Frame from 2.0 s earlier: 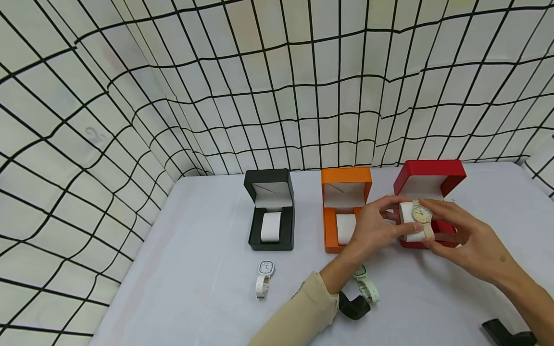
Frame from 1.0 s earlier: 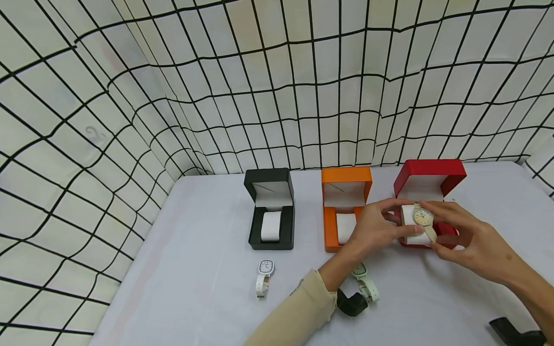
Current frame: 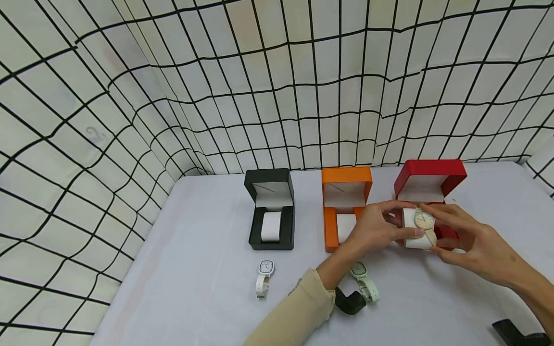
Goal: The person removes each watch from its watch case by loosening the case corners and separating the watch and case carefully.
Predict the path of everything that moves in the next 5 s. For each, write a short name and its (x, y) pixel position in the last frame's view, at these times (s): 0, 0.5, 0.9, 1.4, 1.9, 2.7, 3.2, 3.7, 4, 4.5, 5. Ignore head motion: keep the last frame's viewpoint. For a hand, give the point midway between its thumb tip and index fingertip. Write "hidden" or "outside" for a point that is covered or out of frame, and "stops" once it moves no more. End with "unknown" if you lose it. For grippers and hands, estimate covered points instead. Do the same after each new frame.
cream wristwatch: (426, 224) (425, 224) (426, 226) (426, 225) (428, 225) (427, 223) (429, 224) (435, 219) (435, 224) (436, 225) (439, 228)
right hand: (414, 230) (412, 231) (413, 231) (413, 229) (414, 228) (414, 223) (415, 218) (422, 212) (424, 214) (426, 216) (428, 218)

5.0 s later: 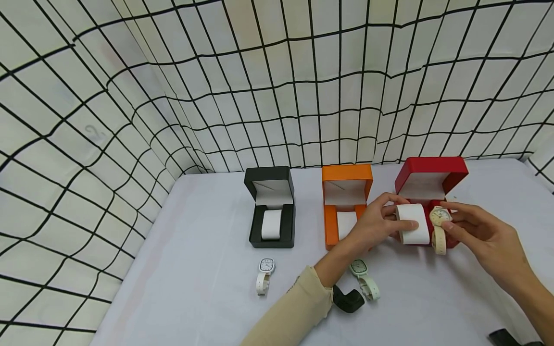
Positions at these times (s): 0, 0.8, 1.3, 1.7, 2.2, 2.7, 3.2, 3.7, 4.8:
cream wristwatch: (440, 226) (442, 237) (446, 245) (444, 253) (441, 261) (438, 269) (437, 271) stops
right hand: (429, 216) (431, 226) (436, 233) (433, 240) (428, 248) (425, 255) (423, 259) (421, 260) (421, 263)

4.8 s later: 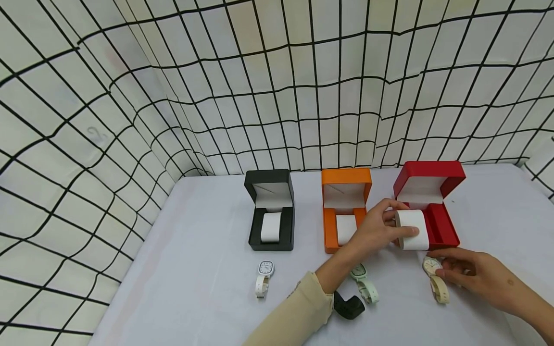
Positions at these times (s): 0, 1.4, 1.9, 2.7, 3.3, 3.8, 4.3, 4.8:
white watch cushion: (412, 230) (424, 234) (426, 235) (431, 235) (435, 233) (439, 229) (437, 227) (435, 223)
left hand: (400, 220) (410, 223) (413, 224) (411, 226) (413, 229) (417, 229) (416, 225) (413, 223)
right hand: (420, 266) (429, 239) (429, 234) (431, 237) (434, 236) (437, 234) (436, 229) (432, 228)

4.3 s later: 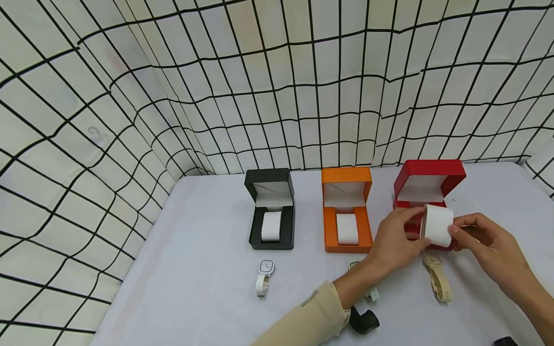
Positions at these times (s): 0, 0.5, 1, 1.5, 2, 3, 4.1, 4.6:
right hand: (436, 228) (432, 227) (430, 226) (428, 224) stops

